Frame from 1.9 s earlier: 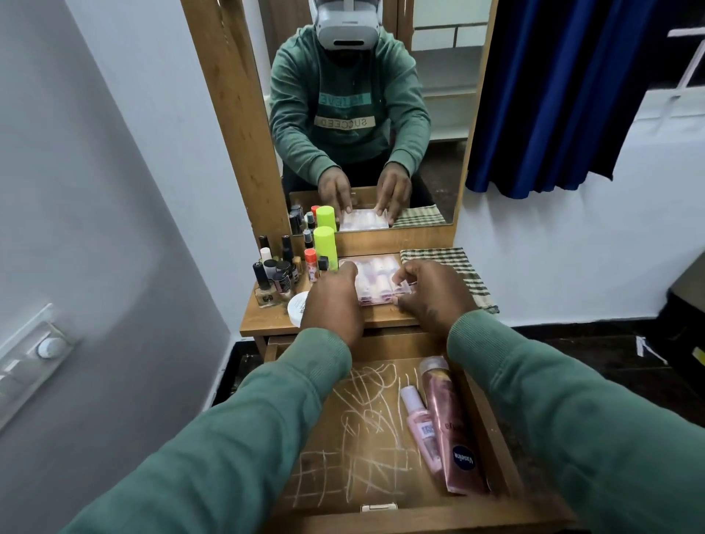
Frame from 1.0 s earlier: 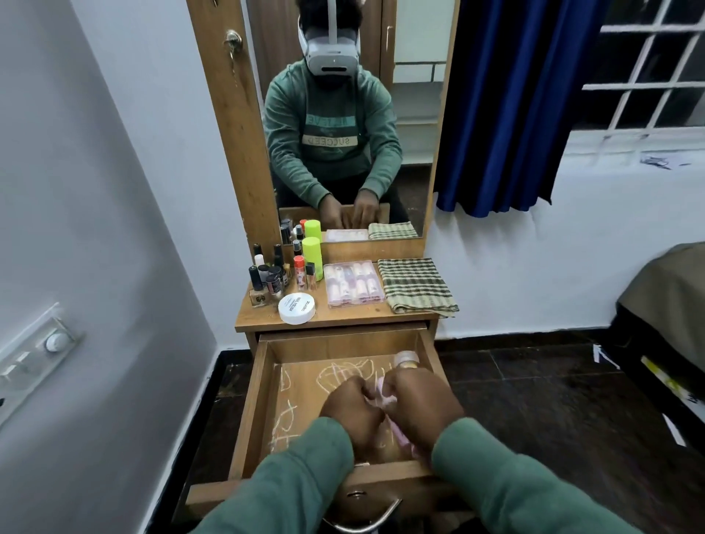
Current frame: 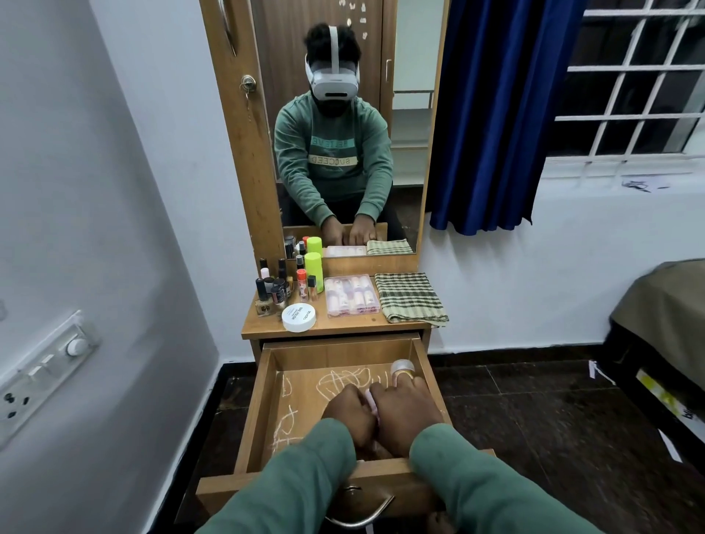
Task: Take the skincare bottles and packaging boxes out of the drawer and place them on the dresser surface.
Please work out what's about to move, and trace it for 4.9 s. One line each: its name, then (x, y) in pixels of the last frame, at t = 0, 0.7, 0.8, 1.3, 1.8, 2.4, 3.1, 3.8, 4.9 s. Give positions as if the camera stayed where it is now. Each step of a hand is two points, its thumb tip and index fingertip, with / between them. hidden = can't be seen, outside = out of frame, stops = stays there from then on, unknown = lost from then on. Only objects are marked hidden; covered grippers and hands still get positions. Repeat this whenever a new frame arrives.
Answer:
small pink bottle: (371, 404) (372, 384) (368, 370) (339, 287) (337, 289) stops
pink Vaseline lotion tube: (403, 372) (403, 372) (403, 372) (403, 372) (403, 372) (391, 409) (385, 410) (363, 287) (357, 289)
left hand: (373, 415)/(367, 404) (352, 394)/(355, 382) (350, 381)/(351, 372) (332, 300)/(330, 286) (333, 299)/(332, 284) (377, 398)/(375, 397) (371, 416)/(370, 404) (358, 303)/(351, 277) (347, 328)/(355, 304)
right hand: (374, 423)/(376, 391) (361, 393)/(368, 364) (362, 372)/(367, 346) (337, 285)/(344, 278) (339, 279)/(342, 279) (395, 383)/(385, 373) (384, 402)/(393, 370) (368, 287)/(371, 266) (387, 288)/(392, 275)

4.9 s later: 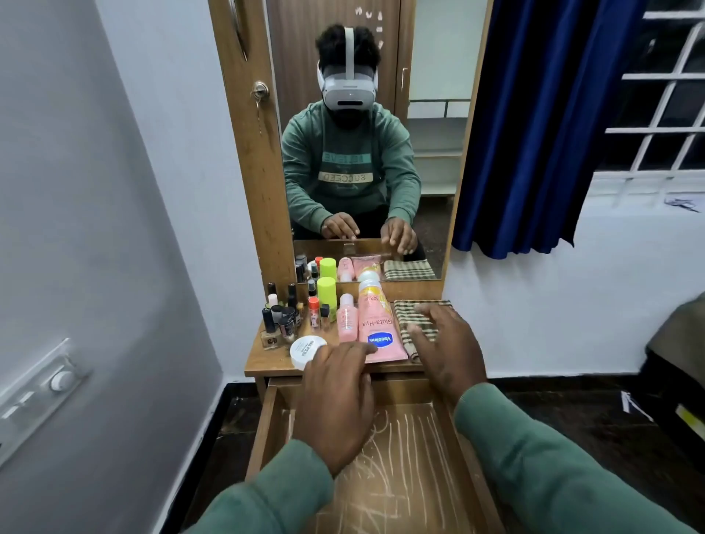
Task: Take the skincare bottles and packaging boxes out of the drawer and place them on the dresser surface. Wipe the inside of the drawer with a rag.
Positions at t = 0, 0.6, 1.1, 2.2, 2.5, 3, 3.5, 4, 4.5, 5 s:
green checkered rag: (416, 323) (440, 330) (454, 353) (471, 454) (420, 478) (443, 430) (387, 405) (349, 418) (291, 420) (291, 439)
left hand: (366, 375)/(377, 346) (424, 437)/(424, 436) (421, 373)/(447, 376) (442, 403)/(475, 408) (393, 410)/(438, 417) (321, 410)/(326, 420) (269, 409)/(281, 417) (178, 424)/(259, 412) stops
right hand: (412, 324)/(417, 308) (445, 364)/(426, 352) (447, 378)/(436, 366) (451, 383)/(442, 388) (403, 417)/(395, 411) (440, 410)/(445, 398) (393, 412)/(396, 413) (353, 425)/(354, 419) (301, 423)/(301, 429) (299, 433)/(296, 440)

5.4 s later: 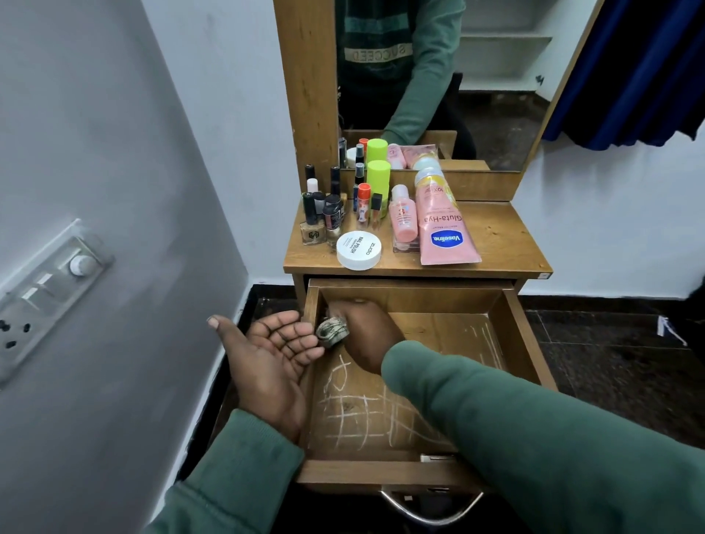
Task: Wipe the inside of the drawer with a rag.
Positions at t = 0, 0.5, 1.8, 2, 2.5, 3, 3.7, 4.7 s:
green checkered rag: (333, 331) (335, 329) (347, 343) (341, 357) (376, 362) (380, 369) (333, 428) (373, 373)
left hand: (215, 317)/(301, 311) (215, 319)/(300, 312) (217, 317)/(303, 315) (218, 317)/(303, 314) (226, 311)/(311, 314) (236, 307)/(318, 313) (254, 300)/(324, 317) (336, 333)/(353, 332)
right hand: (339, 327)/(336, 331) (343, 326)/(339, 332) (345, 350)/(341, 342) (342, 357)/(332, 356) (380, 359)/(365, 358) (383, 372)/(374, 361) (339, 416)/(342, 430) (376, 373)/(371, 369)

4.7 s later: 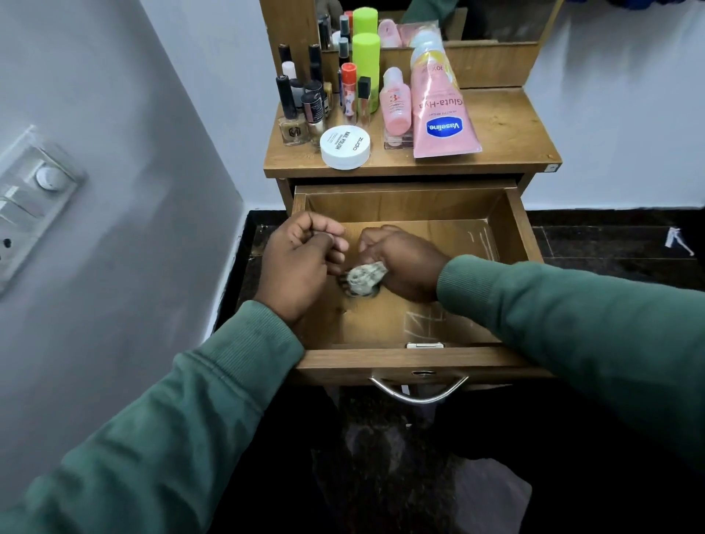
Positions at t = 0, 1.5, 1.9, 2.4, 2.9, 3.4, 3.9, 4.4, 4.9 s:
green checkered rag: (365, 279) (469, 275) (417, 282) (452, 256) (454, 274) (460, 320) (382, 310) (407, 288) (388, 298)
left hand: (323, 236)/(340, 235) (267, 192)/(330, 222) (270, 191)/(330, 223) (270, 191)/(331, 222) (272, 193)/(331, 226) (267, 192)/(329, 225) (270, 190)/(332, 224) (256, 192)/(321, 216) (260, 191)/(327, 217)
right hand: (368, 279)/(363, 274) (463, 259)/(456, 251) (421, 277)/(405, 266) (453, 247)/(435, 234) (468, 269)/(449, 251) (478, 334)/(454, 318) (385, 317)/(378, 317) (454, 251)/(457, 226) (384, 306)/(381, 269)

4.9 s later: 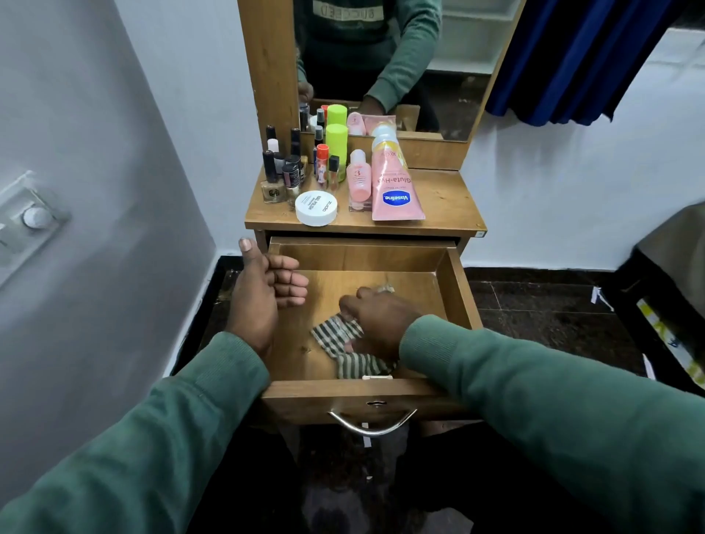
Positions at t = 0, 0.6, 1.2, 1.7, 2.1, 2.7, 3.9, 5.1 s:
green checkered rag: (350, 339) (395, 307) (312, 292) (311, 311) (307, 340) (391, 345) (337, 286) (415, 359)
left hand: (243, 241)/(299, 265) (236, 241)/(297, 265) (189, 253)/(265, 262) (198, 248)/(269, 262) stops
right hand: (347, 346)/(345, 312) (385, 312)/(386, 271) (289, 314)/(287, 271) (305, 338)/(290, 310) (324, 364)/(295, 364) (404, 356)/(406, 368) (340, 295)/(325, 275) (414, 363)/(419, 353)

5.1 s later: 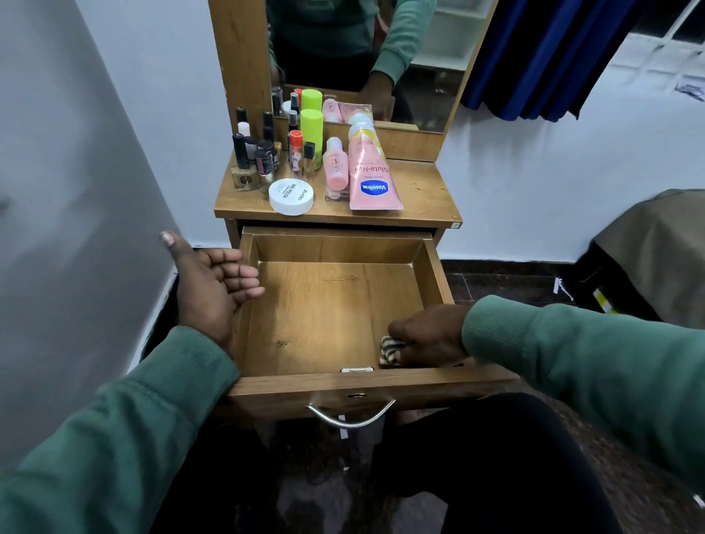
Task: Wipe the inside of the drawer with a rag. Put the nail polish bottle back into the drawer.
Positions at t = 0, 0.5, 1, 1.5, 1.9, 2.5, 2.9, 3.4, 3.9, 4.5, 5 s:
green checkered rag: (392, 350) (360, 349) (277, 358) (302, 313) (370, 315) (429, 306) (494, 212) (440, 184) (421, 185) (416, 179) (450, 160)
left hand: (166, 238)/(245, 255) (161, 239)/(244, 252) (142, 249)/(234, 253) (196, 221)/(270, 242) (339, 308)/(337, 266) (382, 282)/(370, 243) (462, 245)/(454, 209) (463, 237)/(437, 205) (455, 262)/(435, 232) (446, 266)/(434, 245) (378, 238)/(380, 227)
right hand: (392, 354)/(396, 343) (360, 346)/(359, 347) (248, 339)/(253, 336) (326, 271)/(292, 285) (376, 297)/(361, 283) (468, 274)/(439, 279) (487, 171)/(489, 173) (412, 154)/(415, 149) (401, 185)/(409, 164) (411, 166)/(408, 151) (391, 184)/(387, 182)

